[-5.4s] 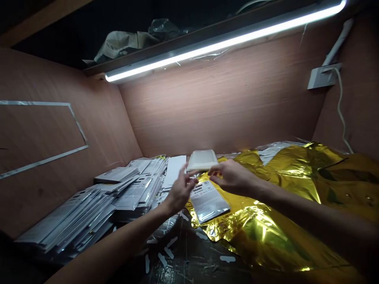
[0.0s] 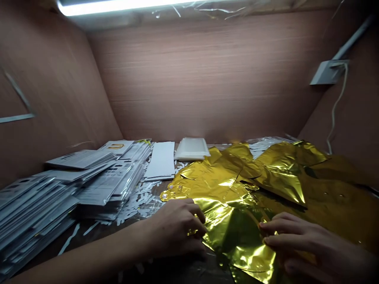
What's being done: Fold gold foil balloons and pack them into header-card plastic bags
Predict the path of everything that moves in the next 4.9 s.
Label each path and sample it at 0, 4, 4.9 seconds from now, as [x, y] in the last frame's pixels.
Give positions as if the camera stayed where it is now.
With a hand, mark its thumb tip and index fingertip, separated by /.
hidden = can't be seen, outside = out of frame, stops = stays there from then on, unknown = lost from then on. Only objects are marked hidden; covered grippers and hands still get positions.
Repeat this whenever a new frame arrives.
gold foil balloon: [234, 229] [214, 203] [210, 204]
left hand: [209, 256]/[206, 243] [193, 243]/[207, 212] [181, 243]/[207, 227]

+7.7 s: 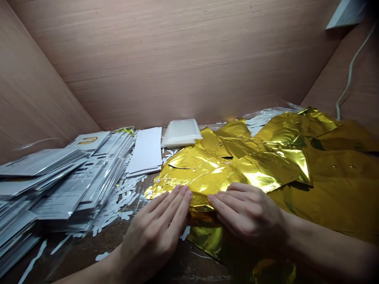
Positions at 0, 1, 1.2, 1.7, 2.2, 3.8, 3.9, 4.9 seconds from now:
gold foil balloon: [228, 181] [225, 185] [225, 185] [226, 185] [226, 185] [213, 197] [211, 196] [203, 200]
left hand: [183, 215]/[195, 198] [197, 224]/[197, 194] [195, 220]/[201, 205] [196, 221]/[208, 213] [195, 216]/[207, 208] unknown
right hand: [217, 207]/[209, 201] [215, 220]/[201, 209] [218, 222]/[204, 208] [218, 221]/[204, 209] [212, 217]/[200, 205] [230, 145]/[230, 140] [227, 146]/[229, 140] [221, 149]/[220, 136]

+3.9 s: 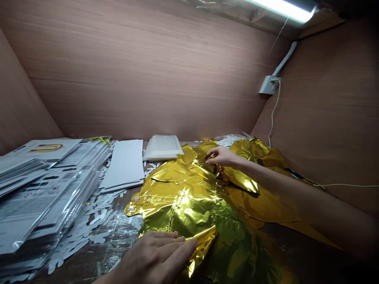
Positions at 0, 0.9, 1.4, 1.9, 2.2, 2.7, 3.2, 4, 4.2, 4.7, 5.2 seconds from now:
gold foil balloon: [191, 209] [188, 210] [190, 208] [186, 219] [186, 221] [191, 219] [198, 214] [203, 211] [205, 212] [206, 212] [197, 217]
right hand: [206, 162]/[206, 157] [200, 164]/[199, 153] [199, 157]/[202, 151] [199, 191]/[187, 188] [199, 215]/[183, 214] [200, 200]/[194, 200] [204, 212]/[194, 202] [210, 201]/[208, 196] [209, 197]/[211, 199] [201, 205]/[193, 197] [205, 215]/[191, 217]

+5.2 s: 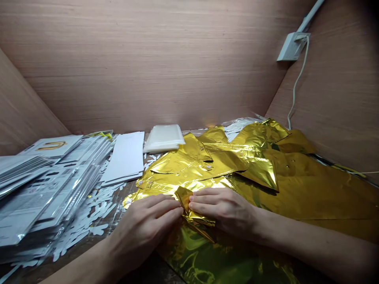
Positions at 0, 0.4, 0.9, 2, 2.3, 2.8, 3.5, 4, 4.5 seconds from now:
gold foil balloon: [192, 213] [192, 214] [193, 216] [173, 188] [170, 198] [182, 196] [184, 198] [185, 199] [170, 229]
white printed header card: [126, 156] [126, 156] [126, 156] [126, 156] [126, 156] [128, 157] [150, 190] [162, 205] [161, 200]
left hand: [180, 218]/[189, 214] [185, 222]/[197, 213] [178, 231]/[194, 219] [158, 180]/[166, 174] [170, 188]/[174, 192] [128, 184]/[122, 186] [160, 239]/[160, 249] [177, 251]/[177, 280] [168, 261]/[162, 278]
right hand: [202, 211]/[187, 212] [205, 213]/[188, 216] [213, 226]/[212, 233] [177, 215]/[174, 199] [173, 211]/[177, 204] [180, 194]/[189, 199] [183, 198]/[202, 197] [182, 198]/[200, 196] [176, 222]/[172, 229]

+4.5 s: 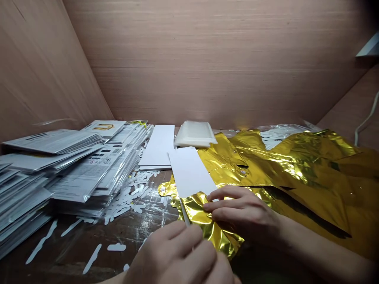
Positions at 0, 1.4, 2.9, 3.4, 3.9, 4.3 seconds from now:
gold foil balloon: [210, 225] [218, 220] [222, 223] hidden hidden hidden
white printed header card: [198, 193] [202, 190] [217, 188] [223, 222] [211, 220] [211, 202]
left hand: [217, 258]/[209, 272] [240, 260]/[221, 210] [228, 251]/[222, 209] [229, 252]/[243, 234] [201, 198]/[200, 181] [210, 180]/[198, 190]
right hand: [217, 220]/[212, 226] [228, 231]/[224, 226] [221, 180]/[219, 180] [228, 213]/[229, 199] [224, 223]/[217, 194] [221, 204]/[207, 152]

